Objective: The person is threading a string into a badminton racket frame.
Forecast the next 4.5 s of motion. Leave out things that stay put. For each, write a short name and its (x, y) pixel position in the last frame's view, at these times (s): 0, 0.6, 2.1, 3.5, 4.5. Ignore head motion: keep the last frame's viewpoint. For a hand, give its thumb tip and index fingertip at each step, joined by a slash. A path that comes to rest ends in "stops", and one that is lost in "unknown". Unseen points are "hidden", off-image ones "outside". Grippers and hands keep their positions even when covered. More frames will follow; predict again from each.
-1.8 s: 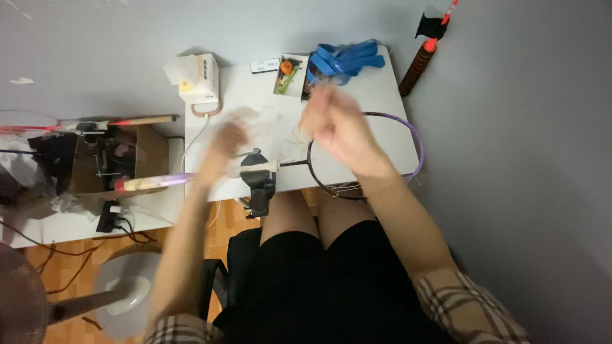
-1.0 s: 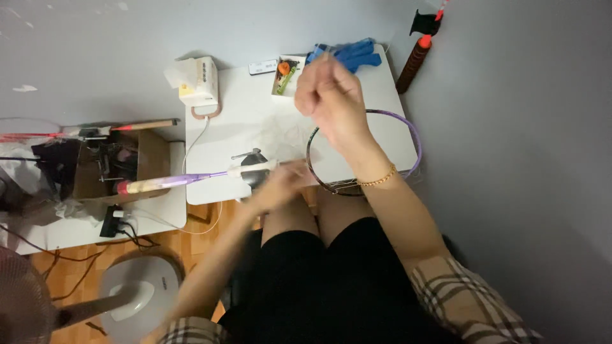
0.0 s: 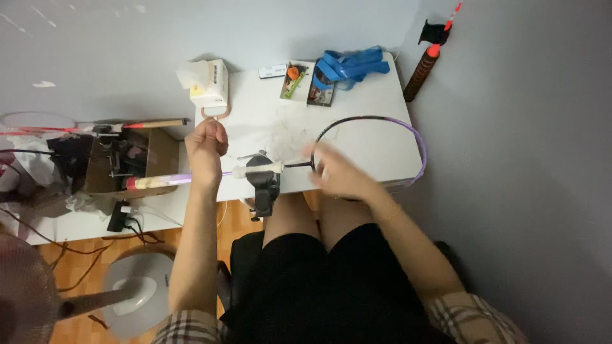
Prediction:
thin white racket string: (282, 139) (298, 150) (295, 143) stops
left hand: (214, 121)/(221, 141) (258, 171)/(274, 143) (313, 185)/(316, 183) stops
right hand: (309, 171)/(303, 152) (302, 215)/(300, 213) (314, 212)/(308, 208) (314, 210)/(303, 199) (313, 208)/(305, 201)

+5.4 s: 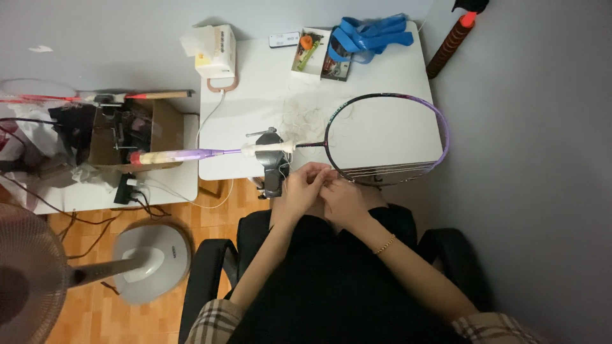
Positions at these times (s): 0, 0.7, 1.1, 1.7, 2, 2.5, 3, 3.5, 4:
left hand: (327, 171)/(328, 170) (327, 171)/(329, 169) (328, 170)/(330, 169) (326, 170)/(327, 170) (324, 171)/(330, 173) (323, 171)/(331, 172) (330, 168)/(324, 163) (333, 164)/(333, 163) (424, 132)/(426, 135)
right hand: (319, 196)/(315, 188) (322, 195)/(316, 190) (324, 195)/(318, 188) (321, 195)/(316, 189) (322, 197)/(312, 189) (322, 198)/(316, 194) (324, 198)/(319, 193) (325, 198)/(319, 195) (327, 187)/(327, 179)

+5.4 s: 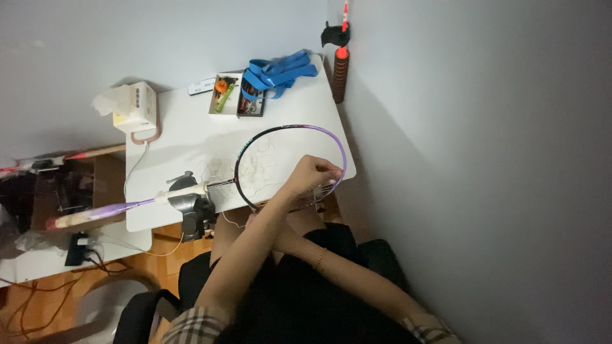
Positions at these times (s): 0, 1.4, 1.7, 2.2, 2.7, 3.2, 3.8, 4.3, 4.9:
thin white racket string: (244, 174) (244, 231) (233, 248) (302, 224) (295, 237) (303, 243) (245, 221) (245, 220) (273, 257)
left hand: (338, 174)/(339, 173) (122, 257)/(118, 273) (2, 308)/(4, 296) (282, 250)/(289, 241) (245, 285)/(243, 289) (290, 222)/(296, 245) (291, 297)/(297, 304) (277, 218)/(299, 241) (233, 333)/(234, 339)
right hand: (249, 237)/(252, 234) (350, 186)/(329, 185) (381, 195)/(366, 193) (267, 300)/(266, 310) (358, 191)/(354, 194) (353, 233)/(350, 243) (316, 244)/(311, 251) (272, 311)/(277, 323) (361, 184)/(333, 184)

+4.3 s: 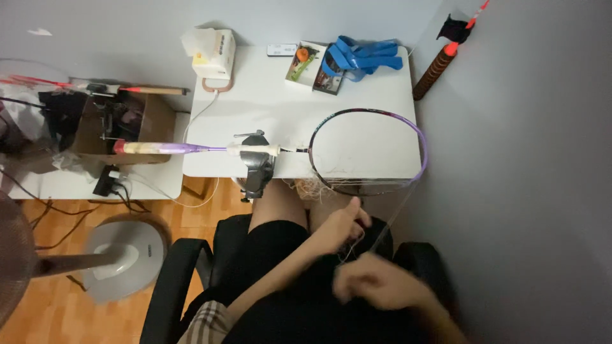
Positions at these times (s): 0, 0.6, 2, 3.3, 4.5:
thin white racket string: (325, 193) (347, 235) (319, 185) (319, 188) (344, 196)
left hand: (356, 199)/(366, 227) (312, 297)/(311, 302) (340, 232)/(337, 231) (319, 222)/(321, 216) (329, 216)/(338, 222)
right hand: (345, 285)/(348, 298) (442, 186)/(410, 180) (353, 235)/(348, 225) (410, 185)/(408, 189) (476, 235)/(470, 241)

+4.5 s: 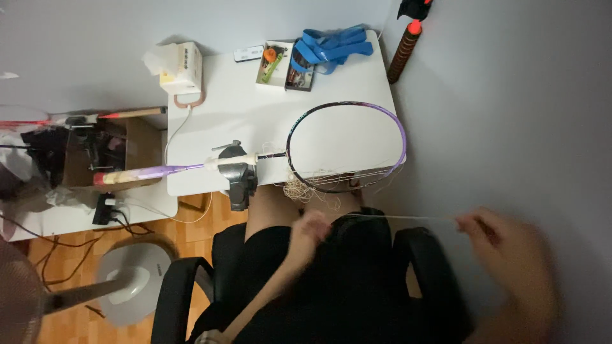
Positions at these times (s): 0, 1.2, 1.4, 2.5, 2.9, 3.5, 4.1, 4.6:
thin white racket string: (330, 199) (308, 191) (308, 191) (310, 194) (305, 193) (327, 212) (324, 218) (319, 218)
left hand: (319, 220)/(328, 225) (365, 274)/(376, 235) (352, 242)/(357, 257) (354, 242)/(354, 253) (372, 237)/(385, 233) (278, 221)/(282, 235) (235, 228)/(238, 225) (198, 234)/(201, 234)
right hand: (464, 222)/(460, 228) (368, 237)/(371, 236) (371, 234)/(378, 236) (394, 232)/(399, 239) (376, 228)/(385, 232) (448, 209)/(447, 222) (455, 212)/(460, 235) (466, 225)/(474, 244)

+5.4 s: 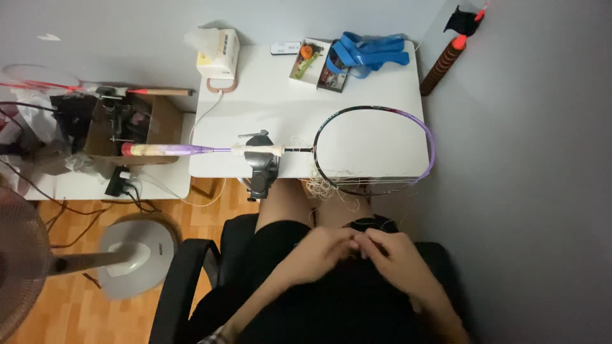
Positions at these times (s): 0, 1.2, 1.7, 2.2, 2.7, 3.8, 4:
thin white racket string: (327, 191) (326, 189) (328, 190) (332, 188) (321, 186) (339, 197) (341, 199)
left hand: (354, 251)/(365, 234) (348, 213)/(358, 219) (364, 235)/(368, 239) (302, 176)/(290, 162) (283, 175)/(287, 170) (110, 70)/(124, 83) (87, 11)/outside
right hand: (360, 238)/(360, 245) (408, 211)/(399, 227) (425, 196)/(416, 216) (434, 179)/(437, 171) (460, 187)/(465, 203) (463, 194)/(469, 203) (463, 194)/(468, 204)

